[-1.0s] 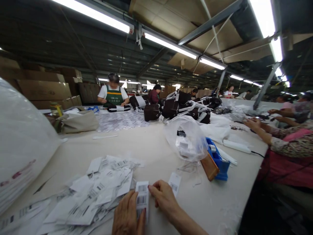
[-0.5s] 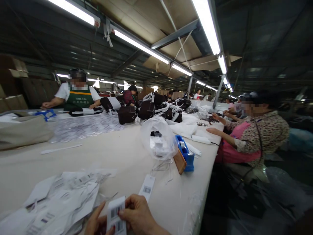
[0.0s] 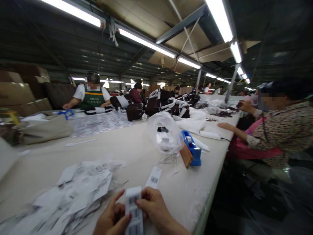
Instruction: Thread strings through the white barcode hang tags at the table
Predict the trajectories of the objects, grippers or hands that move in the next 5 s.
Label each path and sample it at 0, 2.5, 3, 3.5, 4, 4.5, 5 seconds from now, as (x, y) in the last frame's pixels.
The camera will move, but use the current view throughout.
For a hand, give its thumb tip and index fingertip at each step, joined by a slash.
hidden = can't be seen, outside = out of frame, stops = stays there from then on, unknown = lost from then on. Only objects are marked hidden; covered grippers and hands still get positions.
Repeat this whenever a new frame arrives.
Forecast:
white hang tag with string: hidden (54, 158) (42, 171) (37, 189) (41, 210) (51, 209) (72, 191)
right hand: (133, 203)/(137, 203) (56, 134)/(58, 137) (46, 131)/(53, 138) (37, 130)/(46, 144) (31, 150)/(38, 167) (64, 179)/(54, 165) (54, 157)/(63, 161)

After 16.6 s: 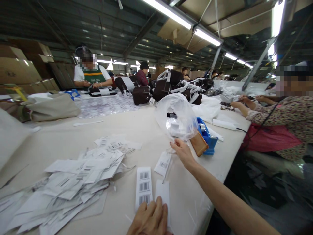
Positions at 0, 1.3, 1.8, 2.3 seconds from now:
white barcode sticker strip: (144, 187) (150, 196) (142, 199) (136, 203)
right hand: (170, 143)/(170, 145) (151, 207)/(148, 181) unknown

